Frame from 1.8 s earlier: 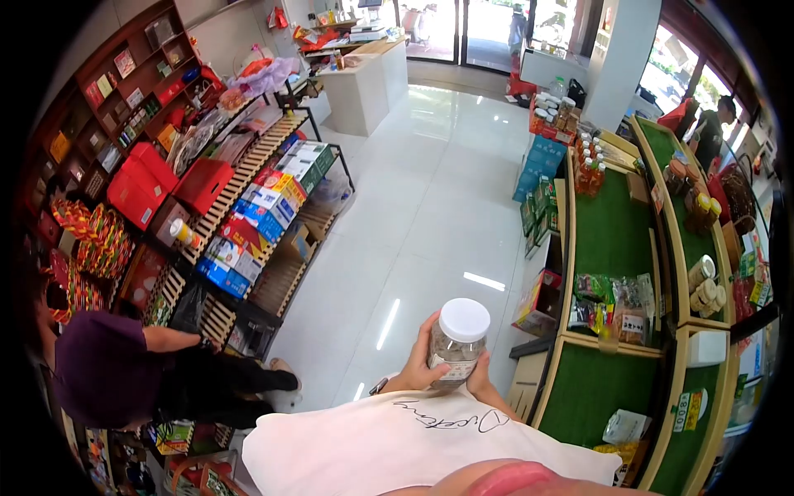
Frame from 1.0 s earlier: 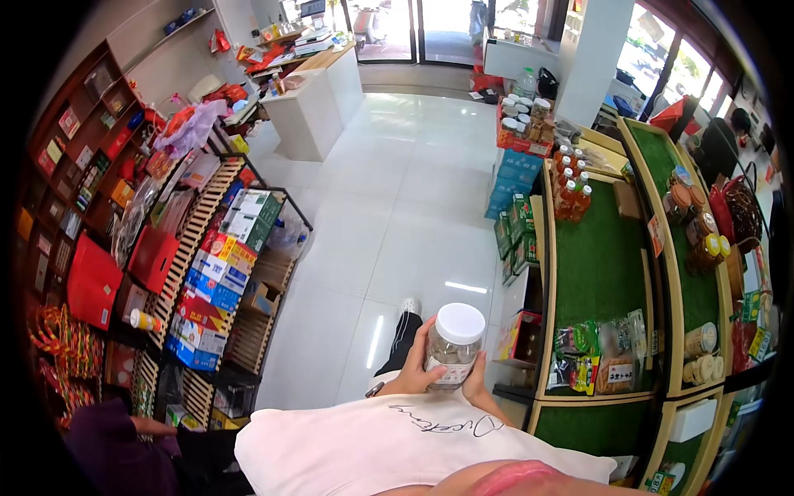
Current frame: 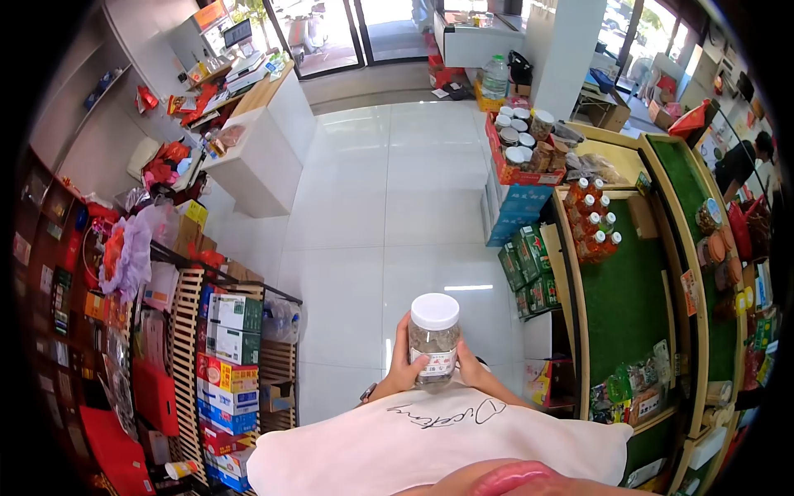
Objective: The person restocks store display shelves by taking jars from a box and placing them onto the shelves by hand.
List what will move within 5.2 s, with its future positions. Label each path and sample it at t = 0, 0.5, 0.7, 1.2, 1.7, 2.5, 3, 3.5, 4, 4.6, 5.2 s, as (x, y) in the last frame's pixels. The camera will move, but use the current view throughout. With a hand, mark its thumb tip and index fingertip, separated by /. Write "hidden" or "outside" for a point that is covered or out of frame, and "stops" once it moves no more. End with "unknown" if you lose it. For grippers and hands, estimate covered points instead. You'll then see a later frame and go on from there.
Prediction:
clear jar with white lid: (433, 336) (399, 199) (406, 183) (409, 125) (418, 87) (510, 97) (532, 124) (534, 130) stops
left hand: (428, 355)/(409, 311) (392, 198)/(382, 182) (398, 175)/(390, 166) (401, 111)/(399, 107) (408, 75)/(416, 80) (502, 89)/(520, 84) (524, 113)/(543, 118) (527, 116)/(543, 124) (523, 120)/(540, 127) (506, 108)/(511, 114) (479, 111)/(480, 116)
right hand: (456, 340)/(442, 322) (416, 195)/(410, 189) (420, 175)/(418, 174) (425, 118)/(424, 125) (427, 79)/(431, 85) (502, 99)/(522, 94) (523, 115)/(541, 125) (526, 119)/(540, 131) (521, 124)/(541, 135) (506, 125)/(515, 135) (483, 113)/(488, 123)

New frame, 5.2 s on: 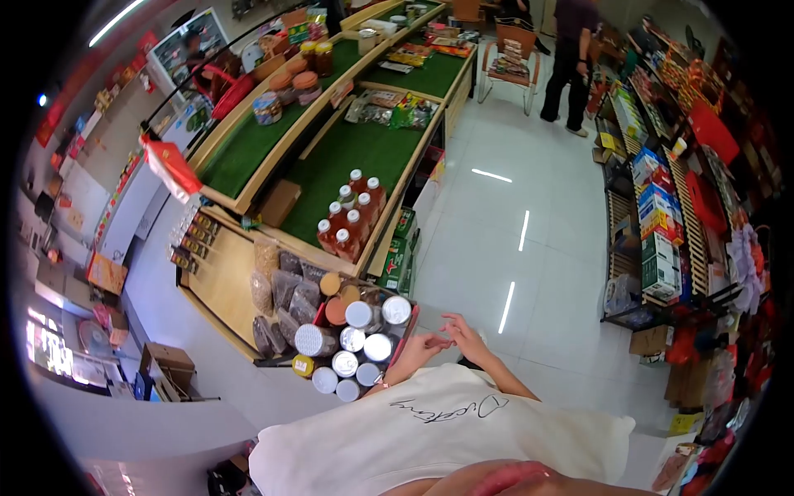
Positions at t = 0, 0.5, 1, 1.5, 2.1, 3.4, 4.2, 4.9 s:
left hand: (441, 348)/(445, 341) (518, 294)/(520, 290) (533, 249)/(532, 243) (520, 167)/(518, 158) (510, 118)/(505, 112) (495, 60)/(491, 58) (471, 38)/(469, 40) (471, 8)/(469, 4)
right hand: (450, 327)/(445, 317) (525, 276)/(519, 268) (532, 239)/(527, 236) (519, 152)/(517, 152) (507, 107)/(505, 108) (498, 45)/(492, 50) (475, 39)/(471, 35) (474, 5)/outside

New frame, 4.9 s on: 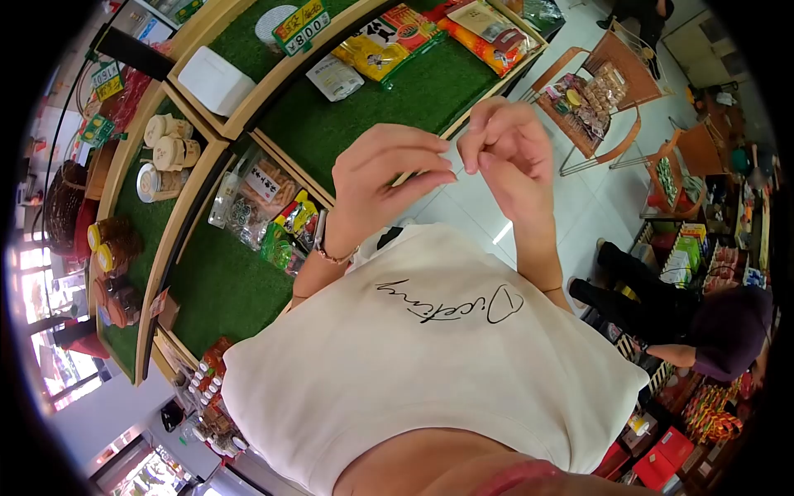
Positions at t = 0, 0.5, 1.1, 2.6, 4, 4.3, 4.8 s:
clear jar with patterned foil seal: outside outside outside outside (510, 150) (531, 199) (564, 235)
left hand: (448, 175)/(442, 156) (429, 200)/(426, 184) (392, 158)/(395, 153) outside (570, 141)/(510, 170) (585, 177)/(547, 230) (611, 208)/(575, 266)
right hand: (481, 162)/(483, 124) (456, 190)/(450, 136) (416, 156)/(390, 105) outside (591, 134)/(515, 111) (592, 181)/(539, 201) (635, 208)/(605, 252)

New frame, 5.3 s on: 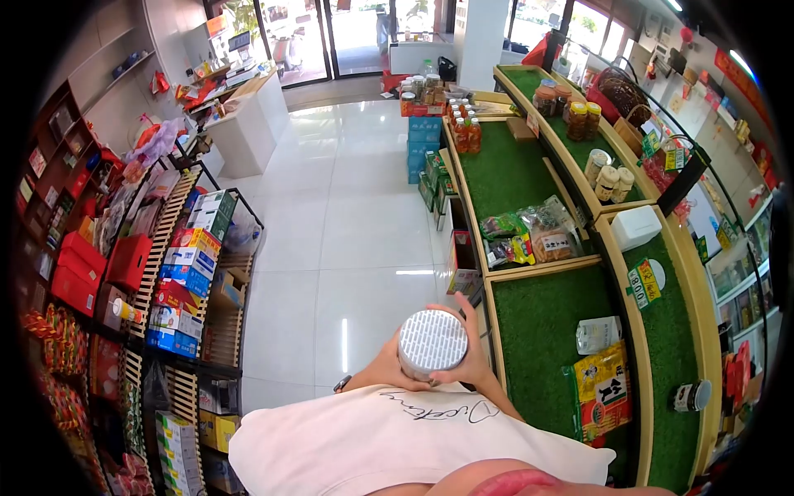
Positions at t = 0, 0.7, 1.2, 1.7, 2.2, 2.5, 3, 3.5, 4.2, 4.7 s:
clear jar with patterned foil seal: (432, 345) (443, 348) (443, 347) (439, 350) (441, 354) (443, 354) (444, 356) (448, 357) (443, 356) (449, 331)
left hand: (428, 387)/(426, 328) (444, 384)/(437, 336) (442, 383)/(437, 336) (438, 386)/(431, 337) (440, 389)/(434, 340) unknown
right hand: (428, 376)/(454, 297) (443, 359)/(464, 302) (442, 360)/(466, 302) (437, 360)/(463, 301) (440, 366)/(466, 308) (440, 367)/(467, 308) (441, 367)/(469, 310) (446, 370)/(473, 314) (440, 371)/(465, 315) (442, 352)/(469, 292)

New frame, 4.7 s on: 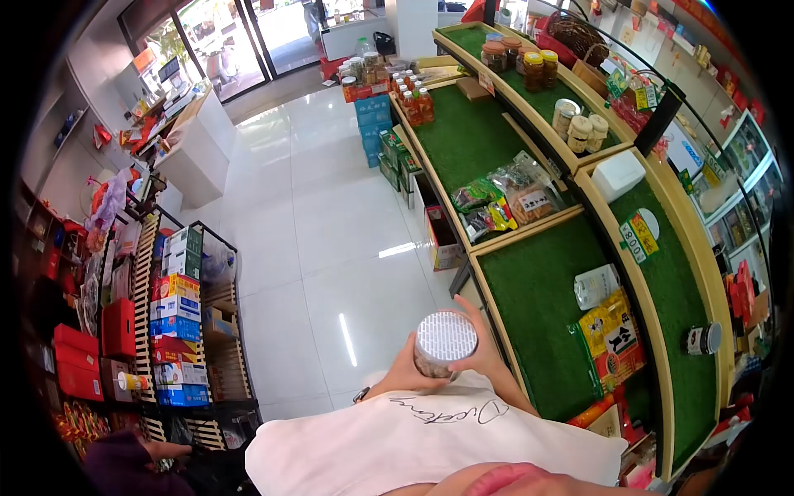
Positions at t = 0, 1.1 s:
clear jar with patterned foil seal: (444, 343) (367, 132)
left hand: (447, 382)/(431, 327) (368, 141)/(359, 132)
right hand: (442, 370)/(456, 298) (369, 135)/(369, 115)

